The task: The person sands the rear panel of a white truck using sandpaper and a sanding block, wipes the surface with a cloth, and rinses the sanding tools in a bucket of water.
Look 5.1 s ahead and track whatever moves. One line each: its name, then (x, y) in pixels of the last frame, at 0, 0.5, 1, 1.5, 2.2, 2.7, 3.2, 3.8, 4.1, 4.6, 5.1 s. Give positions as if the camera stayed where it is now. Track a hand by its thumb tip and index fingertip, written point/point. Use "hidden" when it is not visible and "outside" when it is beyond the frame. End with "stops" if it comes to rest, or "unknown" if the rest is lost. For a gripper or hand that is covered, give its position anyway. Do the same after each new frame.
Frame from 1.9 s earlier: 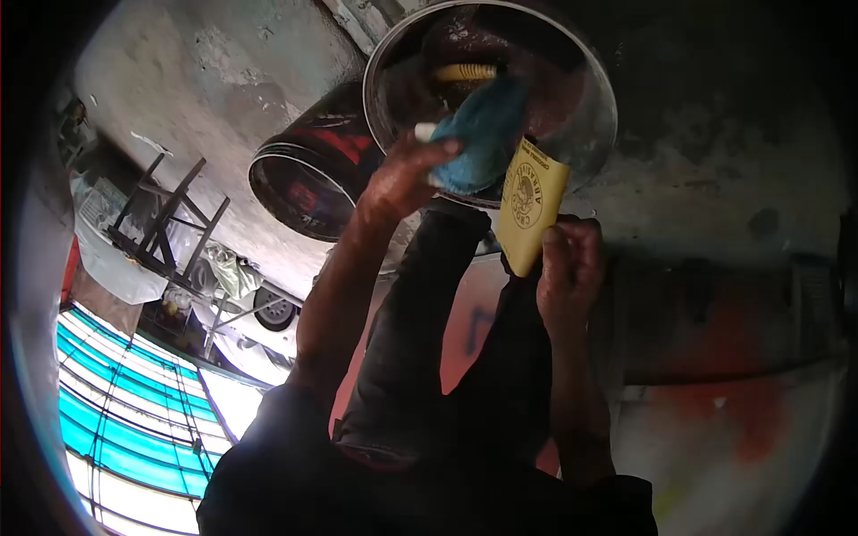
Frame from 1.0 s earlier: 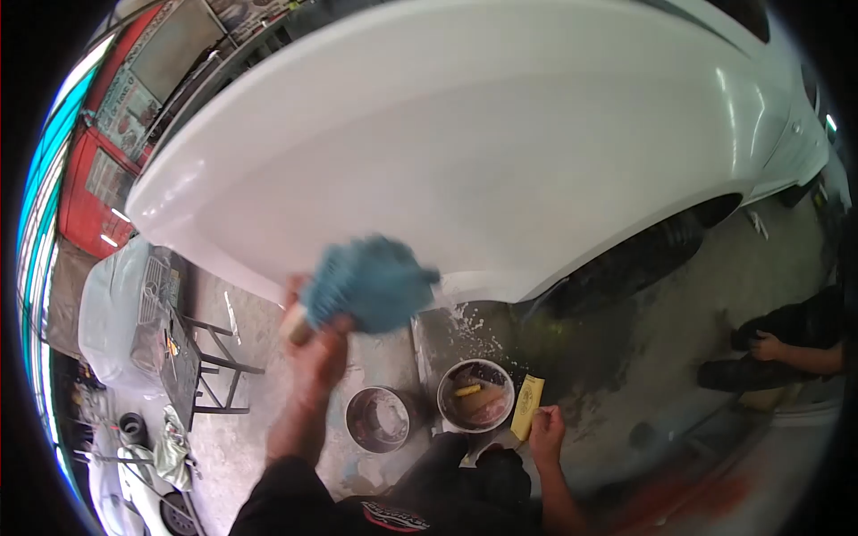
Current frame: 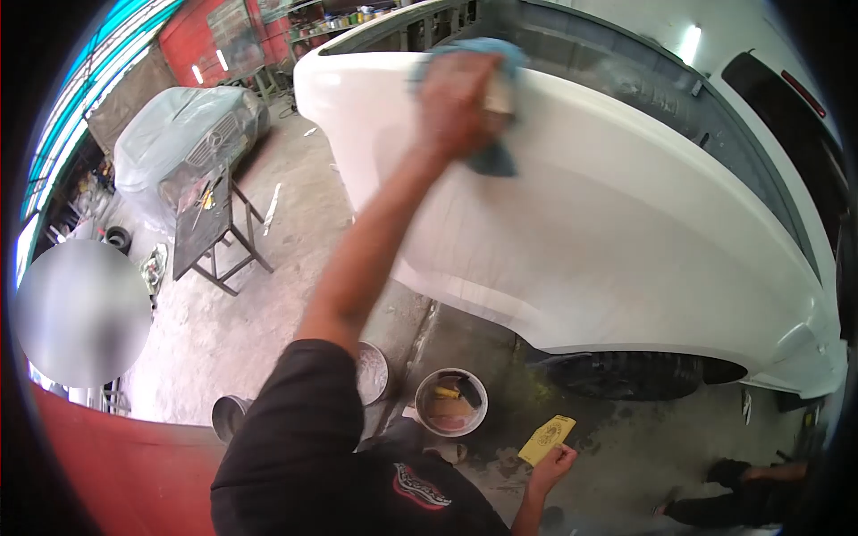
blue cloth with small white block: (483, 91) (457, 65) (621, 138) (330, 75) (676, 153) (770, 238) (650, 153) (396, 151) (453, 331) (585, 368) (632, 400)
yellow and gray sandpaper sheet: (546, 440) (528, 417) (532, 418) (529, 434) (599, 415) (666, 434) (677, 420) (659, 378) (620, 378) (613, 372) (655, 380)
left hand: (497, 102)/(496, 57) (468, 71)/(461, 38) (656, 152)/(663, 121) (332, 45)/(325, 30) (709, 173)/(709, 147) (792, 273)/(799, 255) (652, 155)/(668, 130) (378, 134)/(362, 128) (459, 312)/(445, 298) (602, 376)/(601, 348) (652, 375)/(645, 380)
right hand: (559, 447)/(558, 447) (548, 426)/(546, 414) (550, 414)/(551, 406) (538, 432)/(541, 429) (606, 416)/(609, 408) (677, 434)/(677, 426) (689, 418)/(686, 413) (671, 380)/(669, 371) (631, 379)/(630, 369) (624, 365)/(619, 357) (656, 398)/(656, 398)

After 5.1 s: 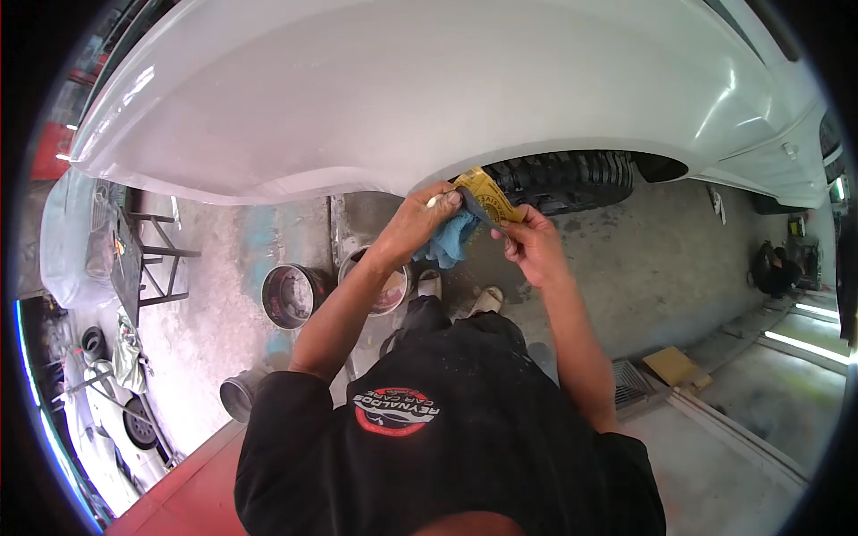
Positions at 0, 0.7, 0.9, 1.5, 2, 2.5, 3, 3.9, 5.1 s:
blue cloth with small white block: (446, 237) (517, 226) (526, 232) (558, 249) (559, 157) outside outside outside outside
yellow and gray sandpaper sheet: (485, 200) (552, 201) (556, 207) (595, 211) (737, 137) outside (717, 20) (735, 35) (789, 96)
left hand: (461, 197)/(464, 205) (541, 194)/(515, 184) (553, 210)/(530, 203) (578, 234)/(561, 225) (563, 131)/(559, 118) unknown
right hand: (505, 222)/(507, 221) (565, 202)/(562, 202) (576, 205)/(575, 204) (604, 227)/(597, 218) (739, 134)/(732, 122) outside (715, 20)/(706, 10) (745, 58)/(735, 40) (785, 96)/(779, 101)

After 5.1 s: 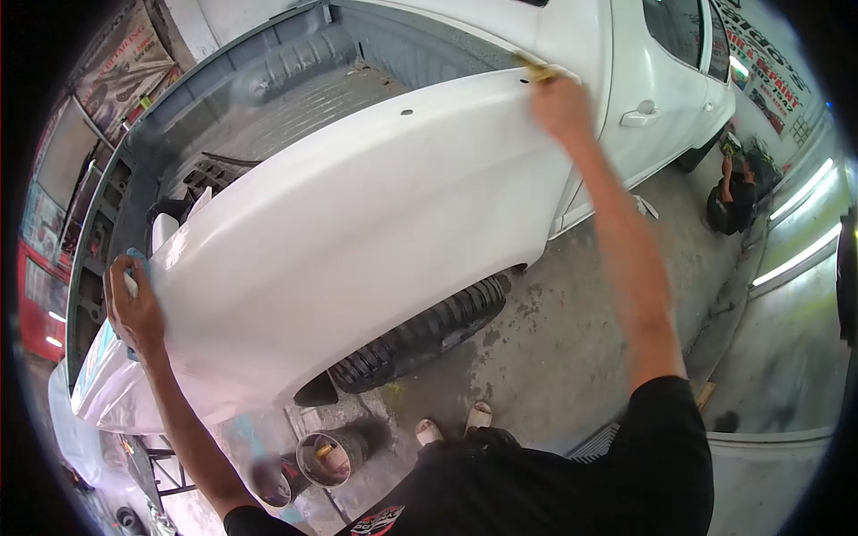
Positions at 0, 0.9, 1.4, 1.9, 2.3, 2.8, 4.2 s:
blue cloth with small white block: (133, 284) (134, 280) (134, 280) (158, 276) (158, 275) (159, 269) (157, 267)
yellow and gray sandpaper sheet: (539, 71) (536, 123) (479, 148) (495, 158) (499, 152) (489, 138) (496, 116)
left hand: (131, 266)/(127, 259) (134, 257)/(129, 252) (135, 257)/(131, 250) (179, 220)/(173, 211) stops
right hand: (529, 81)/(535, 95) (519, 134)/(538, 103) (469, 154)/(489, 117) (469, 160)/(496, 134) (471, 159)/(497, 130) (467, 143)/(484, 109) (479, 128)/(478, 97)

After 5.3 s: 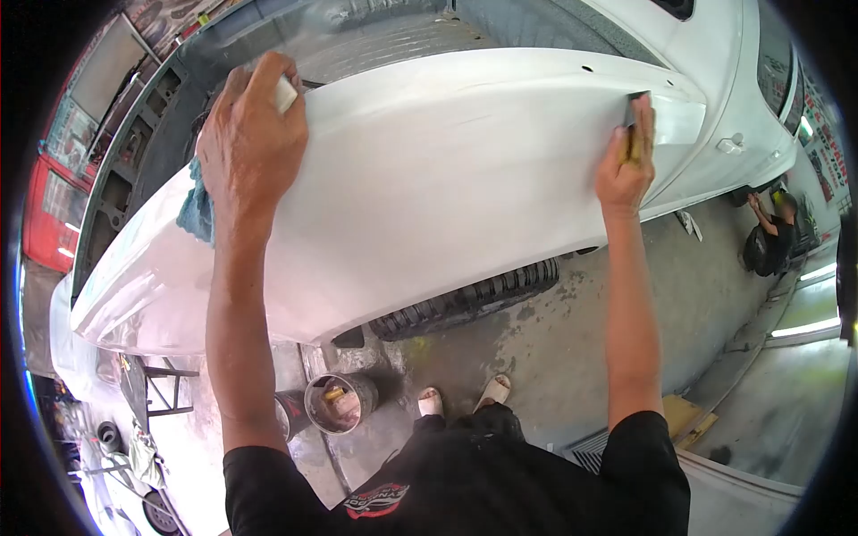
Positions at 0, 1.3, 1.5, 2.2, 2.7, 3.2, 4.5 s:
blue cloth with small white block: (231, 158) (263, 123) (277, 113) (273, 99) (262, 103) (283, 94) (620, 52)
yellow and gray sandpaper sheet: (634, 127) (653, 146) (694, 129) (686, 148) (698, 115) (694, 154) (691, 174)
left hand: (289, 85)/(288, 74) (296, 81)/(291, 71) (297, 80)/(294, 68) (285, 79)/(275, 69) (276, 84)/(270, 75) (290, 74)/(281, 69) (623, 49)/(617, 41)
right hand: (622, 129)/(637, 101) (631, 144)/(667, 127) (684, 128)/(695, 126) (678, 154)/(703, 136) (690, 125)/(707, 108) (690, 150)/(702, 135) (682, 181)/(695, 155)

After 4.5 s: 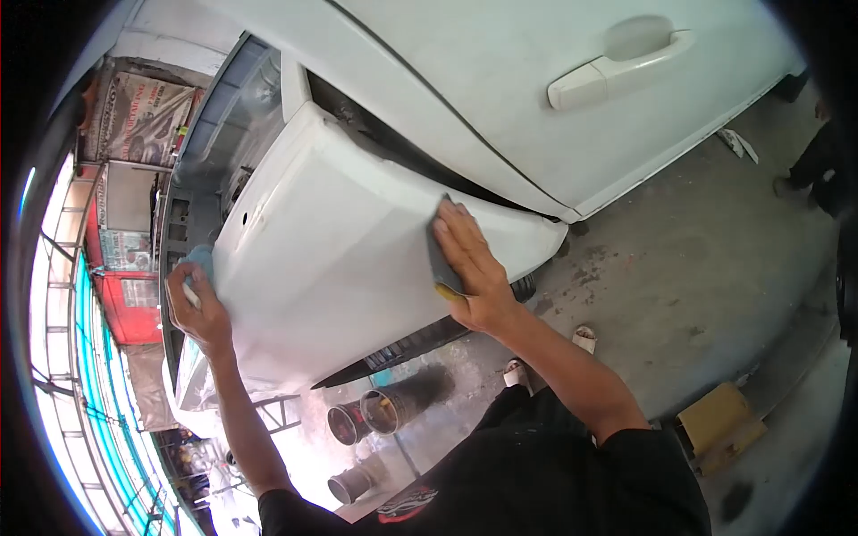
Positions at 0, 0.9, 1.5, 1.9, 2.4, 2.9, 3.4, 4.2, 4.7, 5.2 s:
blue cloth with small white block: (197, 275) (195, 268) (191, 271) (193, 272) (197, 266) (196, 268) (194, 269) (194, 271) (192, 287) (188, 315)
yellow and gray sandpaper sheet: (446, 252) (405, 209) (533, 234) (528, 229) (424, 220) (404, 216) (347, 195) (298, 129) (249, 239) (332, 260)
right hand: (432, 272)/(431, 215) (416, 246)/(397, 174) (515, 245)/(516, 222) (512, 238)/(507, 216) (444, 254)/(416, 185) (400, 251)/(379, 157) (359, 221)/(338, 140) (312, 169)/(302, 111) (280, 238)/(247, 197) (371, 248)/(295, 208)

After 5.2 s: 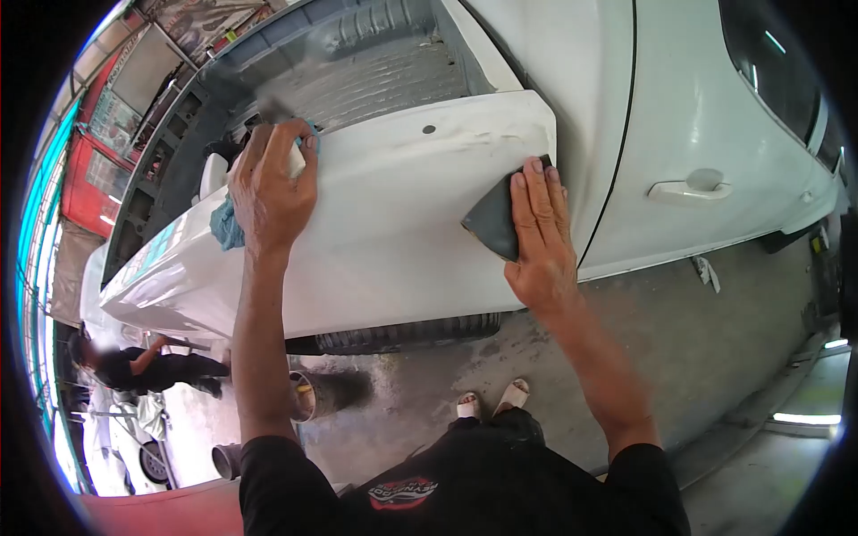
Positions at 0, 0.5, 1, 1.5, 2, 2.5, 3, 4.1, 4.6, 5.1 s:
blue cloth with small white block: (268, 181) (367, 162) (149, 251) (142, 262) (143, 268) (142, 267) (144, 289) (144, 287) (145, 257) (146, 252)
yellow and gray sandpaper sheet: (503, 214) (530, 128) (379, 174) (302, 181) (167, 275) (207, 271) (243, 286) (260, 251) (414, 241) (480, 203)
left hand: (305, 141)/(304, 132) (464, 130)/(473, 101) (151, 235)/(146, 232) (141, 249)/(136, 247) (142, 253)/(135, 247) (138, 249)/(134, 245) (140, 248)/(135, 247) (141, 247)/(134, 243) stops
right hand: (528, 223)/(521, 160) (527, 145)/(522, 100) (410, 187)/(364, 142) (305, 192)/(291, 171) (185, 271)/(184, 260) (224, 276)/(199, 251) (260, 282)/(230, 266) (275, 253)/(243, 227) (408, 246)/(417, 213) (474, 222)/(502, 176)

